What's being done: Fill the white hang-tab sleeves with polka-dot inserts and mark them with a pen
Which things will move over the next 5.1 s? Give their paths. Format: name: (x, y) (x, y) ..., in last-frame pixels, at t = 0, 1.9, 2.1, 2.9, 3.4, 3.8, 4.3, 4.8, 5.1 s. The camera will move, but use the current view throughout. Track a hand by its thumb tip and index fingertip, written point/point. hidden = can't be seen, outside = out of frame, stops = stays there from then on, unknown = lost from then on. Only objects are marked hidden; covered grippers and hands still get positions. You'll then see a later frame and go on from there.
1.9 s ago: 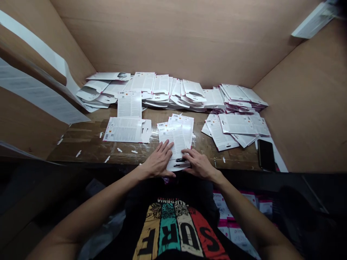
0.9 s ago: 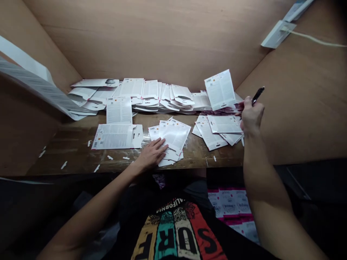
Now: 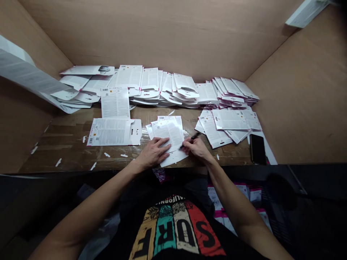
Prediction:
black pen: (191, 139) (281, 95) (205, 140) (187, 141) (187, 189) (180, 156) (180, 148) (256, 101) (191, 143)
white hang-tab sleeve: (170, 143) (230, 88) (230, 88) hidden hidden hidden hidden hidden hidden
white hang-tab sleeve: hidden (171, 139) (170, 141) (170, 143) (169, 145) (169, 145) (169, 145) (233, 78) (229, 86)
left hand: (169, 154)/(171, 147) (162, 151)/(166, 144) (165, 158)/(167, 147) (167, 161)/(169, 149) (170, 174)/(168, 149) (169, 170)/(169, 153) (166, 158)/(169, 150) (163, 155)/(167, 151) (163, 155)/(168, 150)
right hand: (181, 144)/(184, 146) (190, 140)/(190, 138) (186, 143)/(185, 142) (182, 147)/(182, 150) (183, 191)/(185, 188) (178, 164)/(179, 156) (175, 156)/(181, 151) (247, 91)/(233, 107) (180, 145)/(182, 148)

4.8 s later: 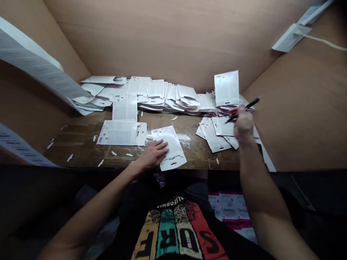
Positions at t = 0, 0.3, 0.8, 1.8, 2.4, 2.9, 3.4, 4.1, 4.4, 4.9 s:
black pen: (247, 108) (191, 144) (189, 144) (178, 157) (195, 146) (228, 121) (187, 146) (173, 157) (172, 157) (177, 165)
white hang-tab sleeve: (227, 88) (223, 95) (223, 95) hidden hidden hidden hidden hidden hidden hidden
white hang-tab sleeve: (169, 147) (168, 146) (169, 146) (167, 144) (176, 148) (223, 96) (218, 96) hidden hidden hidden
white hang-tab sleeve: (122, 134) (122, 134) (122, 134) (122, 134) (122, 134) (151, 153) (164, 149) stops
left hand: (165, 156)/(169, 152) (165, 156)/(169, 152) (166, 156)/(170, 152) (168, 166)/(166, 159) (169, 175)/(175, 161) (152, 153)/(151, 143) (168, 155)/(170, 145) (168, 155)/(171, 145) (167, 155)/(171, 145) (172, 178)/(169, 156)
right hand: (239, 99)/(228, 112) (181, 146)/(183, 149) (179, 149)/(181, 151) (177, 166)/(178, 157) (176, 156)/(181, 152) (228, 114)/(222, 122) (177, 150)/(180, 152) (180, 158)/(174, 159) (178, 158)/(174, 157) (179, 177)/(176, 165)

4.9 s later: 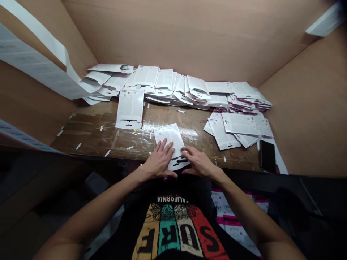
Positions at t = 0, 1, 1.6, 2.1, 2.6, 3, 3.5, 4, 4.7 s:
black pen: (183, 160) (290, 91) (193, 139) (188, 141) (170, 151) (174, 159) (178, 143) (259, 88) hidden
white hang-tab sleeve: (171, 145) (235, 84) hidden hidden hidden hidden hidden hidden hidden
white hang-tab sleeve: (131, 108) (131, 107) (167, 141) (166, 140) (166, 142) (168, 144) (167, 143) (250, 76) (182, 141)
left hand: (177, 172)/(176, 150) (132, 119)/(133, 113) (169, 150)/(175, 141) (170, 150)/(175, 141) (166, 148)/(171, 139) (170, 169)/(169, 149) (159, 160)/(172, 152) (171, 149)/(176, 140) (182, 168)/(183, 160)
right hand: (184, 172)/(182, 161) (277, 86)/(259, 99) (181, 141)/(183, 144) (179, 146)/(181, 147) (175, 156)/(174, 159) (176, 166)/(176, 157) (176, 151)/(181, 146) (245, 91)/(244, 93) (196, 164)/(190, 161)

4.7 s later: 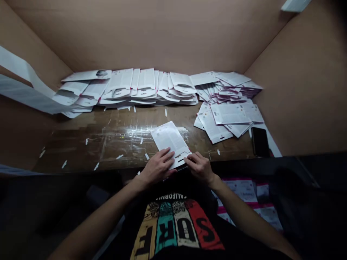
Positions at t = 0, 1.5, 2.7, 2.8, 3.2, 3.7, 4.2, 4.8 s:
black pen: hidden (186, 156) (178, 96) (179, 96) (164, 150) (185, 135) (188, 132) (167, 160)
white hang-tab sleeve: hidden hidden (179, 85) (179, 86) (158, 140) (159, 144) (160, 143) (157, 145)
left hand: (175, 170)/(176, 162) (172, 167)/(176, 158) (152, 153)/(156, 152) (149, 152)/(153, 149) (154, 143)/(157, 135) (162, 147)/(165, 137) (162, 148)/(165, 137) (162, 148)/(164, 135)
right hand: (189, 164)/(182, 161) (180, 154)/(181, 151) (180, 97)/(176, 97) (181, 101)/(177, 101) (168, 161)/(161, 156) (173, 139)/(176, 142) (178, 141)/(179, 144) (173, 159)/(172, 160)

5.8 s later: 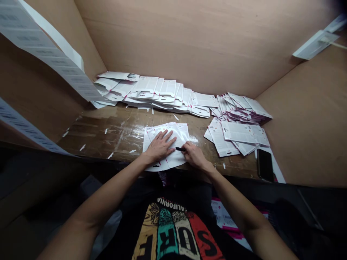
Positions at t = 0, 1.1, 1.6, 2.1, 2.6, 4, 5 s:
black pen: (181, 149) (184, 158) (221, 140) (207, 142) (194, 144) (179, 163) (236, 109)
white hang-tab sleeve: (169, 146) (177, 144) (204, 132) hidden hidden hidden hidden
white hang-tab sleeve: hidden hidden (171, 142) (168, 144) hidden (172, 149) (207, 116)
left hand: (173, 149)/(176, 139) (177, 159)/(179, 153) (170, 150)/(173, 147) (167, 146)/(171, 140) unknown
right hand: (184, 151)/(182, 150) (183, 159)/(190, 154) (207, 145)/(209, 141) unknown

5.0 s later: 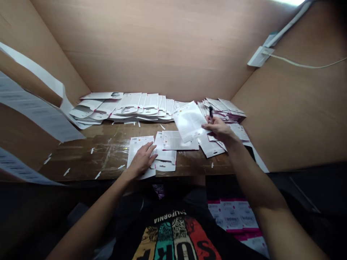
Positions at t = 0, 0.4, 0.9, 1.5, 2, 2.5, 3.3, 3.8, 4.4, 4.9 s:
black pen: (211, 113) (233, 94) (201, 153) (195, 156) (182, 164) (182, 171) (182, 158) (210, 153) (201, 134) hidden
white hang-tab sleeve: (190, 121) (205, 90) (186, 123) (186, 123) (186, 123) (186, 123) (186, 123) (181, 120) (189, 129) hidden
white hang-tab sleeve: (180, 141) (184, 135) (176, 156) (177, 155) (174, 155) (175, 155) (174, 152) (192, 149) (186, 133) hidden
white hang-tab sleeve: (165, 155) (165, 155) (165, 155) (165, 155) (165, 155) (165, 155) (165, 155) (165, 155) (165, 155) (170, 149)
left hand: (156, 153)/(158, 146) (183, 145)/(180, 133) (180, 154)/(182, 144) (182, 154)/(183, 143) (180, 153)/(182, 144) (178, 180)/(177, 160) (173, 162)/(177, 158) (177, 121)/(176, 120) (176, 139)/(174, 137) (160, 159)/(166, 152)
right hand: (201, 126)/(208, 122) (221, 98)/(224, 104) (193, 152)/(193, 155) (185, 158)/(186, 160) (183, 163)/(181, 163) (186, 177)/(184, 168) (183, 162)/(186, 161) (204, 159)/(205, 147) (196, 134)/(198, 135) unknown

